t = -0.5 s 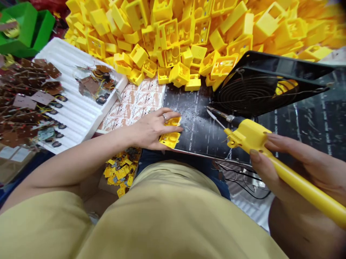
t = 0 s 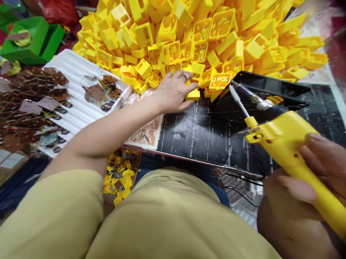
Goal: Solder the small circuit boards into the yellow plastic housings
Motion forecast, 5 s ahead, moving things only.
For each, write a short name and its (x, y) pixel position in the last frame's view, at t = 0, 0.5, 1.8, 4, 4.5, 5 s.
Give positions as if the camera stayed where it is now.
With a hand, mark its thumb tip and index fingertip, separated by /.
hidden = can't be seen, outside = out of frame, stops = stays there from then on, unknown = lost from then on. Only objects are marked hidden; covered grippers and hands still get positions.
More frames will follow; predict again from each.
yellow soldering gun: hidden (257, 119) (202, 109) (175, 112) (190, 126) (210, 147)
yellow plastic housing: (183, 81) (170, 117) (153, 126) (169, 132) (173, 135) (173, 135)
yellow plastic housing: (192, 94) (190, 136) stops
yellow plastic housing: hidden hidden (192, 133) (207, 134) stops
small green wired circuit board: hidden hidden hidden (150, 135) (156, 139) (158, 137)
left hand: (189, 101)/(195, 86) (165, 128)/(177, 115) (152, 136)/(153, 114) (160, 127)/(156, 128) (163, 134)/(162, 136) (163, 131)/(162, 133)

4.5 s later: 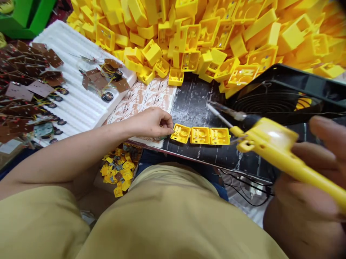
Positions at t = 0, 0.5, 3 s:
yellow soldering gun: (204, 127) (228, 153) hidden
left hand: (170, 132)/(169, 133) (170, 128)/(169, 130) (169, 121)/(168, 120)

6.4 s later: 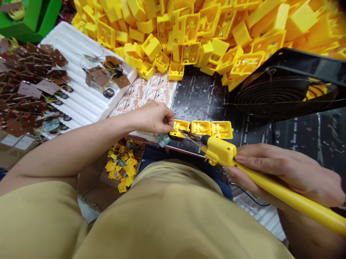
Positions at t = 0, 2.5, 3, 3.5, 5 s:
yellow soldering gun: (221, 152) hidden hidden (220, 110) (264, 148)
yellow plastic housing: (201, 128) hidden hidden (191, 130) (186, 130)

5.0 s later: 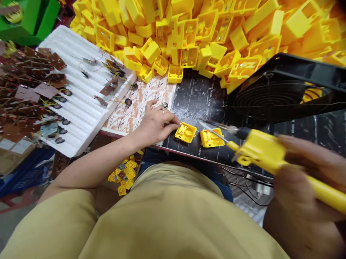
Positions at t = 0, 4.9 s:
yellow soldering gun: (263, 151) (224, 158)
left hand: (175, 124)/(175, 127) (172, 130)/(170, 133)
right hand: (260, 158)/(283, 135) (231, 174)/(239, 177)

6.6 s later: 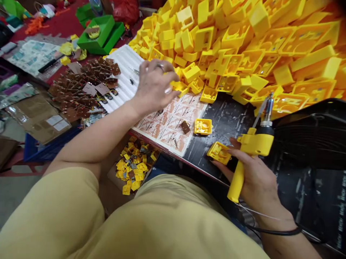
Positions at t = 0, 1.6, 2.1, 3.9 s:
yellow soldering gun: (256, 144) hidden (251, 184) (275, 180)
left hand: (183, 100)/(183, 89) (202, 143)/(200, 143) (204, 142)/(200, 145) (208, 136)/(205, 135)

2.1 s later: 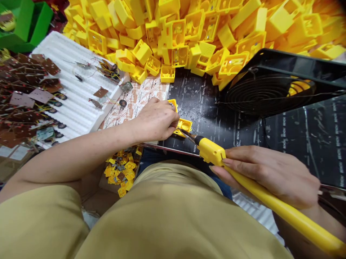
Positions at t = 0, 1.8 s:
yellow soldering gun: (212, 152) (229, 141)
left hand: (172, 125)/(170, 128) (174, 117)/(172, 117)
right hand: (214, 165)/(222, 168) (231, 154)/(244, 148)

